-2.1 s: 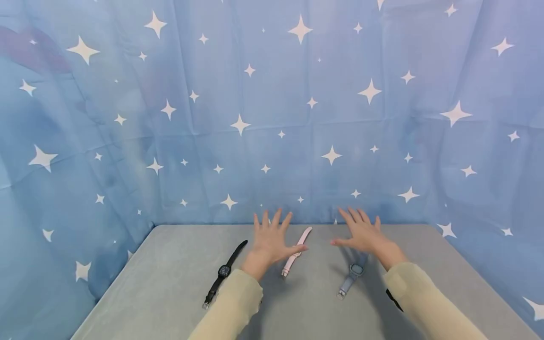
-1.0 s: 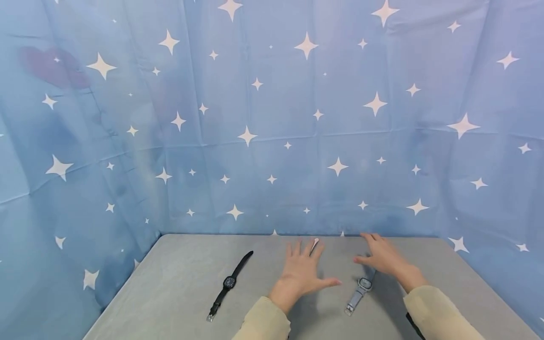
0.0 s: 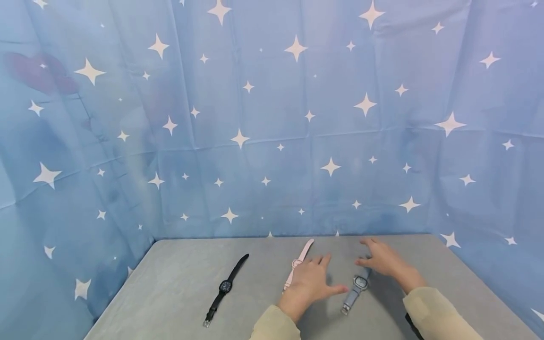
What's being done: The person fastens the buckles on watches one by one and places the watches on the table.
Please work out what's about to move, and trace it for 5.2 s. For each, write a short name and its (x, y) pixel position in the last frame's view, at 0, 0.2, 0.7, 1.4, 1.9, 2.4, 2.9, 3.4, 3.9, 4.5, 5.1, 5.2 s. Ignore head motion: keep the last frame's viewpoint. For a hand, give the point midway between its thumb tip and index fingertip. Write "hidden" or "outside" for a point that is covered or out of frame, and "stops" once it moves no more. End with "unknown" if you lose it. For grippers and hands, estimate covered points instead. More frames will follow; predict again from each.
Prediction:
blue-gray wristwatch: (360, 282) (360, 282) (360, 282) (360, 282) (360, 282) (360, 283) (359, 282) (356, 278) (351, 273) (345, 266) (338, 260) (336, 258)
left hand: (346, 271) (347, 273) (352, 280) (359, 287) (361, 295) (362, 299) (363, 301) (364, 299) (361, 298) (354, 298) (349, 296) (349, 295)
right hand: (363, 252) (367, 253) (370, 256) (373, 257) (375, 258) (380, 258) (374, 261) (368, 255) (365, 249) (360, 241) (353, 234) (351, 234)

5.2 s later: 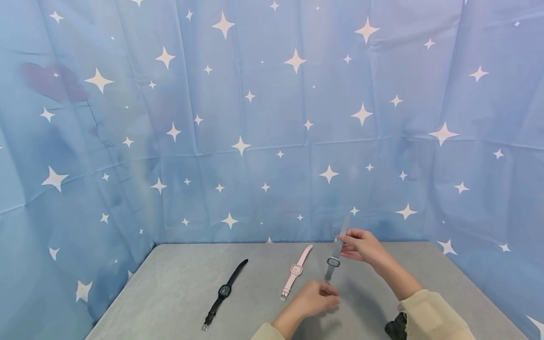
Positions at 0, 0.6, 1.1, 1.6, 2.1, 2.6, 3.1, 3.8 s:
blue-gray wristwatch: (333, 263) (324, 260) (319, 267) (319, 273) (317, 274) (320, 279) stops
left hand: (346, 300) (339, 290) (323, 276) (305, 262) (299, 255) (302, 253) (307, 254) (309, 256)
right hand: (349, 239) (339, 239) (333, 244) (330, 244) (327, 247) (324, 254) (321, 262) (318, 262)

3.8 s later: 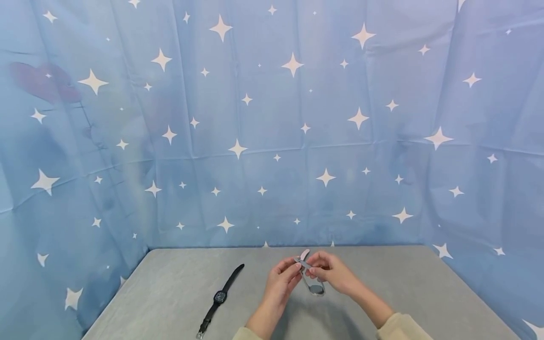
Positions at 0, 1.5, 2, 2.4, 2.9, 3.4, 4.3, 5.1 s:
left hand: (306, 261) (309, 261) (311, 263) (313, 265) (313, 268) (313, 268) (318, 274) (315, 274)
right hand: (315, 266) (308, 257) (309, 260) (310, 261) (312, 256) (313, 254) (320, 260) (321, 257)

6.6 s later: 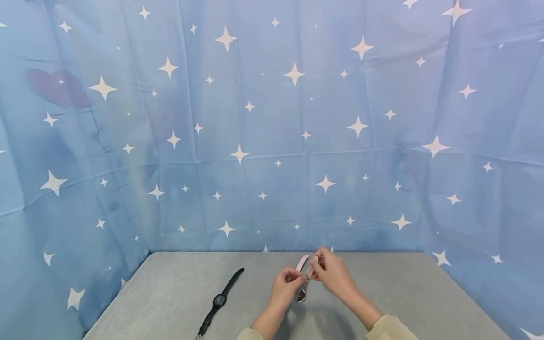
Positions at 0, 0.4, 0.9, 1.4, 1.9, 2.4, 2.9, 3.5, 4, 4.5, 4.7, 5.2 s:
right hand: (319, 263) (318, 265) (314, 270) (314, 273) (311, 274) (311, 277) (313, 272) (310, 259) (314, 257) (313, 261) (313, 263) (313, 269)

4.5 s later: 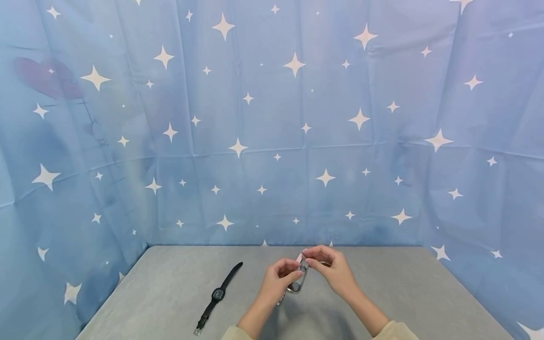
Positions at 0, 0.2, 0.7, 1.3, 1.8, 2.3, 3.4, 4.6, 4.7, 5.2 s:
left hand: (308, 269) (307, 268) (306, 268) (303, 267) (302, 267) (303, 271) (304, 276) (299, 279) (297, 280) (293, 282)
right hand: (313, 256) (313, 258) (312, 264) (310, 267) (308, 268) (305, 271) (302, 278) stops

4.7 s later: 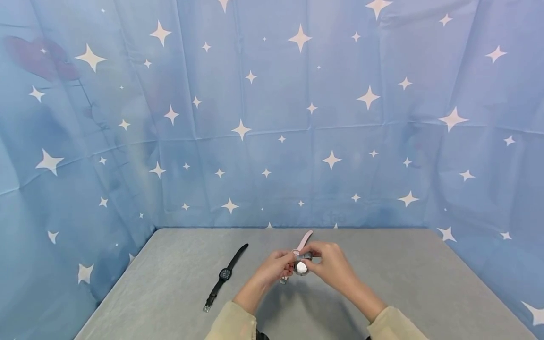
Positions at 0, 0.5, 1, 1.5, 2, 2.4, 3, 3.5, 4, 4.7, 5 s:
right hand: (307, 260) (310, 260) (313, 255) (314, 255) (316, 259) (317, 261) (318, 264) (315, 265) (316, 266) (316, 262) (316, 261)

